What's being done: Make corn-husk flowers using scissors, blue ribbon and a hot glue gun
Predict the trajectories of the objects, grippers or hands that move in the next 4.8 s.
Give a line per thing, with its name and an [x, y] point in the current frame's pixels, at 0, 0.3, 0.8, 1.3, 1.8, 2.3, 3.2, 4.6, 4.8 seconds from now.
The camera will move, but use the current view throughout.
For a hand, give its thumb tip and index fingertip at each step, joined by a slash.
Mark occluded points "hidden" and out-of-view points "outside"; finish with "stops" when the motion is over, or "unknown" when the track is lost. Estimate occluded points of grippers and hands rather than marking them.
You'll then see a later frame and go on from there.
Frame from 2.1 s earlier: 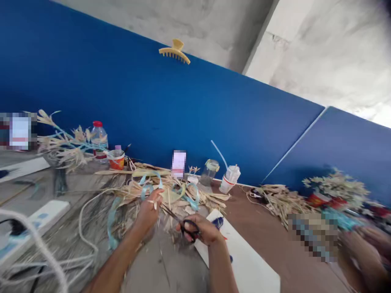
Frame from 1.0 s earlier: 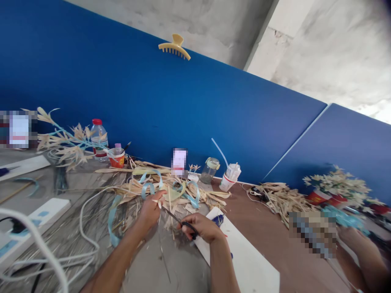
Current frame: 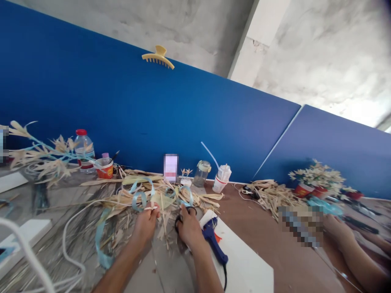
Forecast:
black-handled scissors: [183, 214] [180, 224] stops
small corn-husk flower piece: [151, 208] [150, 210] [158, 213] [166, 216] [171, 212] [171, 221] [171, 221] [168, 217] [169, 217]
left hand: [159, 208]/[158, 214] [159, 208]/[160, 212] [166, 211]/[167, 212] [169, 216]/[169, 223] [169, 212]/[168, 218] [173, 223]/[170, 221] [172, 222]/[170, 222] [169, 218]/[166, 220] [169, 219]/[167, 220]
right hand: [181, 223]/[182, 205] [178, 211]/[176, 205] [176, 207]/[175, 212] [173, 213]/[172, 218] [181, 208]/[180, 212] [177, 218]/[176, 221] [176, 216]/[176, 220] [174, 212]/[173, 217] [176, 212]/[175, 218]

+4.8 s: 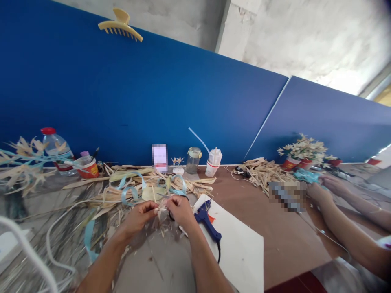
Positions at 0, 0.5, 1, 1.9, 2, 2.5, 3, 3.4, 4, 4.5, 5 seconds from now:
small corn-husk flower piece: [160, 208] [159, 210] [153, 202] [152, 202] [152, 203] [156, 204] [158, 208] [155, 206] [158, 207] stops
long thin corn-husk strip: hidden hidden [167, 201] [166, 187] [165, 187] [160, 197] [164, 211] [166, 198] [166, 205] hidden hidden
left hand: [160, 210]/[159, 212] [160, 210]/[158, 212] [155, 205]/[154, 206] [155, 203]/[152, 204] [155, 205]/[153, 205] [156, 206]/[155, 207] [158, 208]/[157, 211] [158, 207]/[158, 209] [159, 208]/[158, 210] [156, 206]/[156, 209] [158, 208]/[158, 212]
right hand: [167, 202]/[167, 209] [167, 197]/[166, 205] [169, 202]/[165, 204] [167, 202]/[167, 195] [167, 198]/[164, 201] [162, 202]/[156, 203] [163, 202]/[166, 220] [162, 204]/[159, 206] [163, 206]/[159, 213] [161, 204]/[162, 216] unknown

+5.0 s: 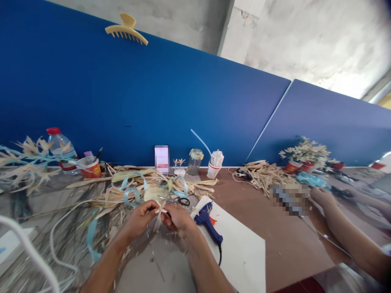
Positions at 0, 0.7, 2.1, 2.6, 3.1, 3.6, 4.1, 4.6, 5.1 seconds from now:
small corn-husk flower piece: [160, 210] [150, 212] [158, 214] [151, 211] [158, 212] [159, 209] [153, 209] [155, 207] [157, 209]
long thin corn-husk strip: hidden [183, 235] [166, 210] [185, 223] [166, 202] [165, 204] [179, 214] [161, 227] [159, 227]

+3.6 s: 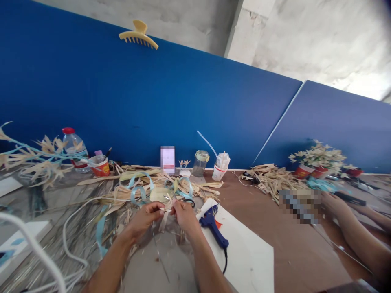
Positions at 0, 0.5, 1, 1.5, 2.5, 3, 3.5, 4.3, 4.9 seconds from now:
blue hot glue gun: [212, 224] hidden hidden hidden [211, 222] [211, 219] [227, 208] [193, 210] [190, 213]
long thin corn-husk strip: [170, 204] [184, 215] [166, 227] stops
right hand: [172, 199]/[171, 213] [184, 191]/[179, 203] [171, 198]/[169, 199] [167, 203]/[170, 206] [215, 229]/[217, 222] [217, 227]/[214, 221] [221, 215]/[219, 210] [199, 215]/[189, 220] [192, 219]/[188, 226]

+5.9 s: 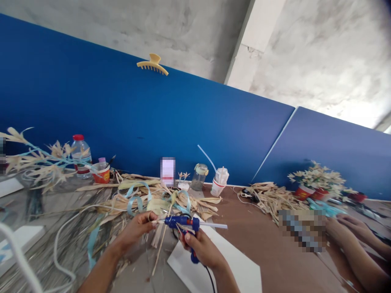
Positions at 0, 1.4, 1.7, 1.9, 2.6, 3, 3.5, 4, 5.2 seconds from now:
blue hot glue gun: [186, 226] [185, 227] [185, 227] [185, 226] [185, 226] [185, 225] [194, 222] [205, 212] hidden
small corn-husk flower piece: [156, 221] [156, 220] [156, 221] [156, 221] [156, 221] [156, 221] [156, 218] [155, 213] [153, 213]
left hand: [159, 223]/[156, 223] [158, 222]/[156, 223] [158, 222]/[156, 223] [158, 222]/[156, 222] [158, 223]/[156, 223] [158, 223]/[156, 223] [158, 220]/[155, 222] [156, 216]/[153, 216] [156, 215]/[156, 214]
right hand: [185, 233]/[185, 243] [184, 233]/[186, 244] [184, 233]/[185, 244] [185, 232]/[185, 243] [185, 232]/[184, 242] [185, 231]/[185, 241] [198, 229]/[188, 236] [199, 213]/[198, 213] unknown

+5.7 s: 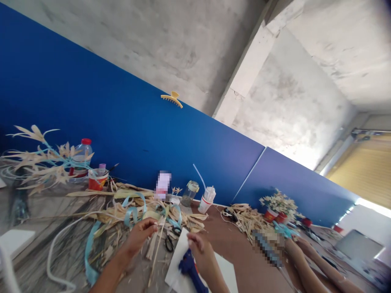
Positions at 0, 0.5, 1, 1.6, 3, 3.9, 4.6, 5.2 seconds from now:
small corn-husk flower piece: [157, 225] [161, 229] [162, 233] [162, 235] [161, 230] [160, 227] [157, 230] [156, 232]
left hand: [159, 226]/[157, 228] [162, 229]/[160, 233] [164, 234]/[160, 237] [164, 237]/[160, 240] [162, 228]/[158, 234] [162, 227]/[157, 232] [160, 224]/[156, 228] [157, 224]/[156, 228]
right hand: [188, 242]/[186, 237] [166, 221]/[164, 229] [168, 225]/[166, 232] [167, 227]/[165, 235] [168, 224]/[167, 227] [162, 229]/[161, 228] [161, 232]/[158, 226] [160, 233]/[155, 225]

